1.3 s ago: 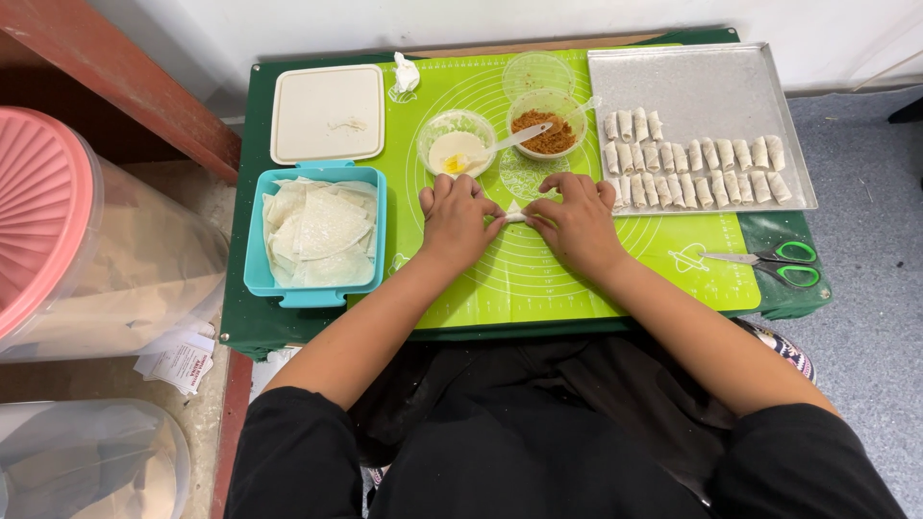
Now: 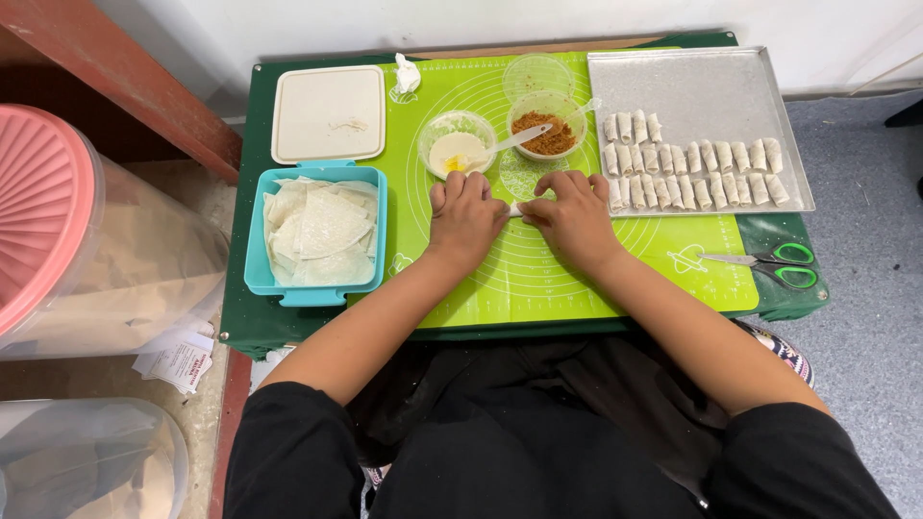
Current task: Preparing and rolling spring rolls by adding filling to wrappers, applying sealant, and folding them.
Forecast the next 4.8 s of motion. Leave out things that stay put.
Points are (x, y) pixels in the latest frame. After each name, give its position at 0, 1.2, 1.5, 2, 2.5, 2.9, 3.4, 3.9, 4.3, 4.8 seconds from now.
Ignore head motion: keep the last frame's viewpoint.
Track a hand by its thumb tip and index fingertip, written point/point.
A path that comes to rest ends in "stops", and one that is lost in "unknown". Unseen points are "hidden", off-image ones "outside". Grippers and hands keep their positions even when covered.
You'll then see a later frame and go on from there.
small white spring roll: (515, 209) (517, 208) (514, 207) (512, 207) (516, 210) (513, 207) (514, 204) (516, 198) (518, 196) (534, 190)
left hand: (505, 217)/(502, 216) (504, 216)/(504, 219) (502, 217)/(504, 217) (498, 214)/(501, 210) (500, 216)/(501, 216) (499, 210)/(501, 211) (504, 209)/(506, 205) (504, 200)/(501, 206) (503, 204)/(502, 202) (523, 209)/(524, 181)
right hand: (525, 216)/(528, 213) (526, 205)/(529, 204) (529, 210)/(524, 207) (525, 208)/(524, 205) (531, 207)/(529, 207) (528, 211)/(527, 209) (530, 203)/(527, 202) (524, 203)/(529, 196) (528, 198)/(531, 191) (546, 191)/(545, 194)

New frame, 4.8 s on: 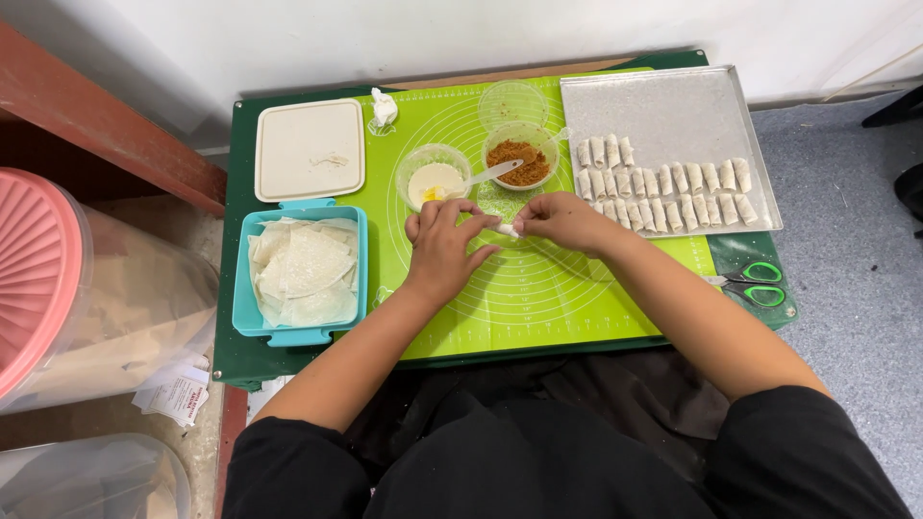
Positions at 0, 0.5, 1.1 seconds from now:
small white spring roll: (505, 228) (514, 208) (535, 186)
left hand: (494, 247)/(494, 221) (508, 218)/(506, 208) (528, 202)/(530, 190)
right hand: (517, 228)/(517, 230) (539, 208)/(526, 186) (540, 189)/(542, 178)

